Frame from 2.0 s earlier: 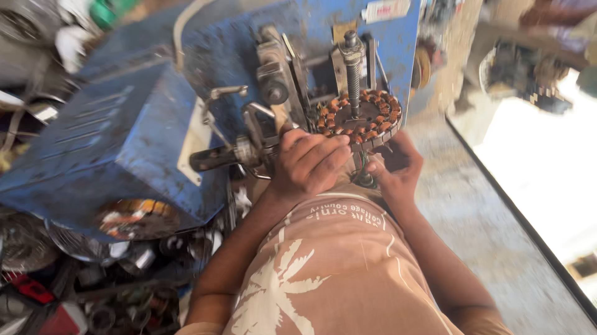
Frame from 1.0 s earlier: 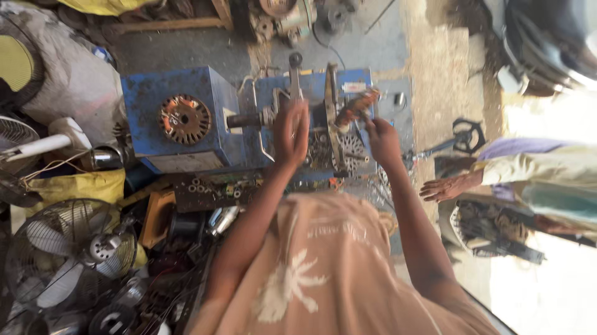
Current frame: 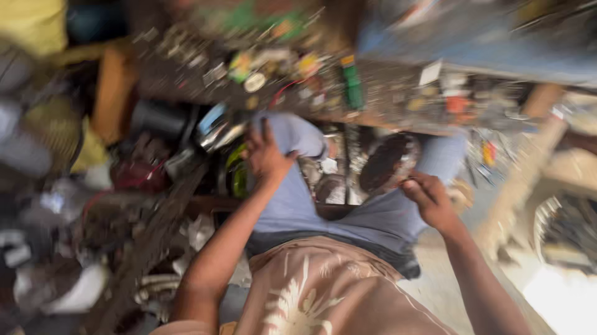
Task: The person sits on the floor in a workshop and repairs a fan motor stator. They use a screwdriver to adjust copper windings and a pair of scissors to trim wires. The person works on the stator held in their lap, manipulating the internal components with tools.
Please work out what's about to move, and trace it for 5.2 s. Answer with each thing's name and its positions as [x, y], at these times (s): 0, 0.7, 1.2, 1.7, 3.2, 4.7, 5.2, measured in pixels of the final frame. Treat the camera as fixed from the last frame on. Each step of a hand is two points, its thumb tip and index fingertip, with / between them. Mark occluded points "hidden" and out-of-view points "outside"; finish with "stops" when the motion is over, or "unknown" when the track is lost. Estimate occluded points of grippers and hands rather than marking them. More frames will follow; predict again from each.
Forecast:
fan motor stator with copper windings: [388, 163] [408, 213] [424, 223] [400, 208] [338, 244] [333, 245] [338, 234]
black ribbed plastic spool: [163, 123] [159, 112] [147, 150] [330, 216] [347, 194] stops
left hand: [295, 145]/[261, 112] [122, 107]/[139, 107] [191, 174]/[183, 168] [301, 208]/[310, 189] [311, 219]/[320, 201] [313, 218]/[328, 209] [308, 221]/[324, 212]
right hand: [404, 176]/[397, 182] [416, 239]/[407, 231] [430, 254]/[421, 243] [426, 228]/[421, 225] [367, 251]/[367, 233] [346, 251]/[351, 250] [377, 234]/[360, 215]

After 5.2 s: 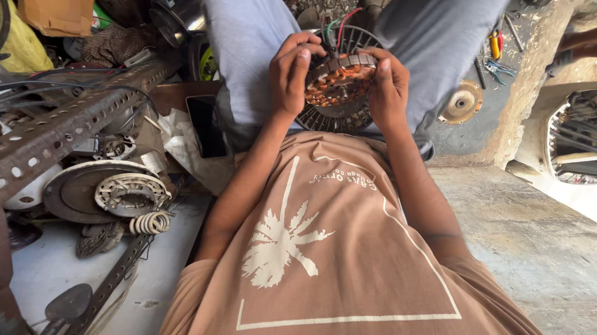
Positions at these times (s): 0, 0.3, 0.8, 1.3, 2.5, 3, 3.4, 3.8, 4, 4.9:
fan motor stator with copper windings: [340, 80] [342, 80] [344, 84] [343, 94] [337, 52] [339, 60] [349, 64] [358, 64] [354, 63] [339, 66]
left hand: [304, 51]/[321, 55] [303, 51]/[316, 48] [322, 99]/[311, 93] [321, 109]/[315, 105] [324, 39]/[338, 37] [313, 44]/[334, 38] [345, 67]/[340, 55] [349, 69]/[345, 61] [347, 68]/[346, 61] [340, 74]/[322, 38]
right hand: [387, 62]/[363, 56] [356, 97]/[376, 78] [338, 112]/[346, 110] [339, 115]/[345, 113] [347, 59]/[355, 50] [365, 62]/[372, 37] [366, 66]/[371, 49] [360, 70]/[367, 60] [359, 71]/[365, 63] [357, 82]/[367, 70]

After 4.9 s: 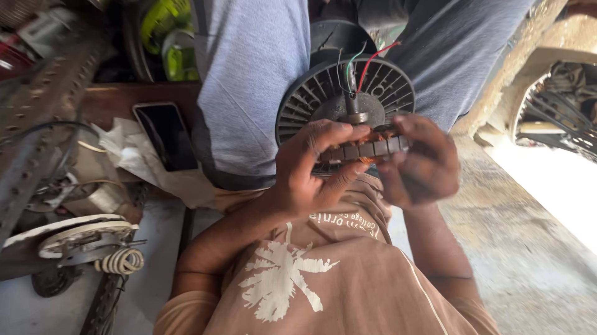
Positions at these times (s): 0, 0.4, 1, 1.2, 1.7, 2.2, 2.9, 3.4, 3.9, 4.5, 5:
fan motor stator with copper windings: [362, 149] [360, 140] [360, 135] [361, 137] [354, 133] [351, 129] [378, 138] [384, 151] [379, 169] outside outside
left hand: [363, 164]/[347, 128] [360, 159]/[346, 128] [363, 162]/[346, 114] [366, 166]/[348, 118] [362, 167]/[340, 123] [361, 160]/[326, 150] [373, 159]/[376, 156] [377, 157]/[378, 154] [375, 177]/[391, 140] outside outside
right hand: [380, 163]/[395, 153] [363, 156]/[371, 159] [363, 151]/[388, 148] [363, 155]/[386, 147] [362, 155]/[370, 124] [355, 141]/[365, 121] [393, 162]/[417, 127] [405, 159]/[414, 129] [437, 163]/[409, 109] outside outside/[565, 295]

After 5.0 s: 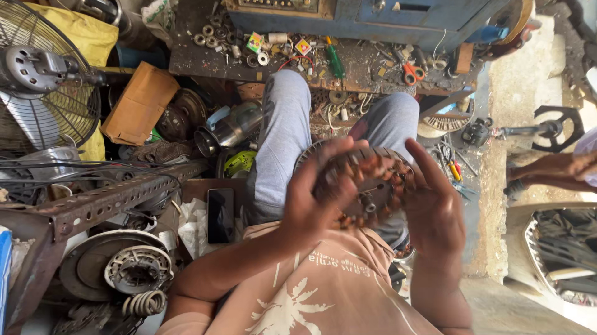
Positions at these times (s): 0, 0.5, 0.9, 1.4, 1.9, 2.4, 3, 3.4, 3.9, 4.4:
fan motor stator with copper windings: [366, 189] [361, 223] [366, 222] [349, 182] [327, 154] [327, 154] [328, 154] [319, 154] [325, 150] [327, 151]
left hand: [348, 183]/[352, 151] [351, 254]/[354, 296] [356, 249]/[358, 303] [341, 215]/[330, 180] [303, 158]/[315, 148] [312, 149]/[316, 154] [308, 129]/[310, 136] [305, 130]/[308, 136] [320, 140]/[313, 133] [316, 127]/[313, 123]
right hand: [456, 196]/[406, 152] [435, 227]/[424, 221] [451, 232]/[438, 226] [403, 162]/[371, 154] [360, 143]/[346, 143] [374, 151]/[375, 143] [347, 155]/[352, 148] [309, 140]/[312, 136] [331, 157]/[338, 159] [328, 166]/[334, 165]

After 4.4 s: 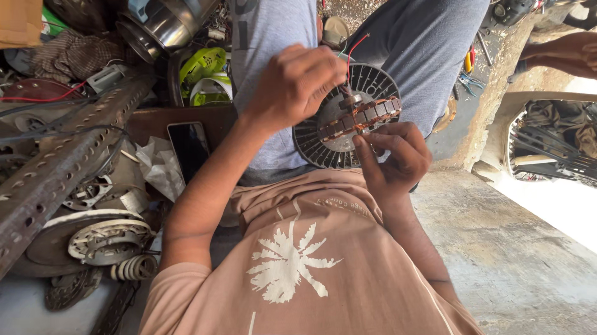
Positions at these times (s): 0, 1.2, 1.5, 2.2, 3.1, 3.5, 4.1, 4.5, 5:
left hand: [347, 80]/[341, 70] [365, 87]/[367, 73] [357, 74]/[356, 56] [354, 100]/[343, 75] [353, 97]/[343, 82] [355, 91]/[347, 75] [359, 95]/[351, 76] [356, 100]/[353, 77] [362, 97]/[359, 74]
right hand: [357, 137]/[367, 138] [353, 142]/[363, 141] [356, 137]/[366, 138] [354, 136]/[362, 137] [354, 137]/[361, 138] [360, 130]/[364, 134] [381, 127]/[387, 135] [386, 138]/[391, 142] [385, 150]/[390, 153]

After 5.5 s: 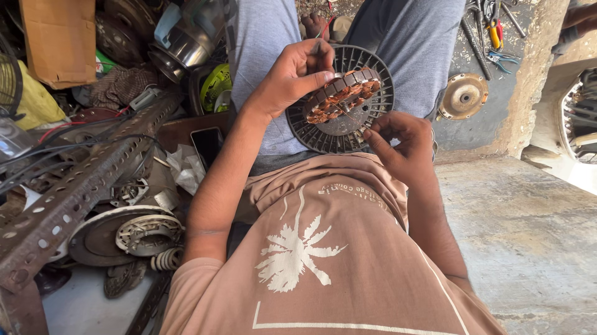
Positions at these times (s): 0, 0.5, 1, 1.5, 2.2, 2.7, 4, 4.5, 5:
fan motor stator with copper windings: [342, 95] [346, 90] [328, 89] [337, 88] [338, 91] [338, 89] [343, 88] [354, 89] [356, 86]
left hand: [334, 78]/[329, 70] [339, 118]/[342, 113] [343, 124]/[347, 115] [338, 125]/[344, 116] [342, 125]/[343, 118] [344, 125]/[342, 115] [321, 112]/[305, 82] [346, 114]/[332, 105] [344, 105]/[327, 104]
right hand: [367, 131]/[374, 135] [369, 143]/[375, 140] [349, 91]/[353, 87] [377, 89]/[380, 92] [407, 92]/[403, 95] [351, 117]/[353, 118] [342, 121]/[351, 121] [347, 128]/[354, 128] [345, 120]/[352, 118]

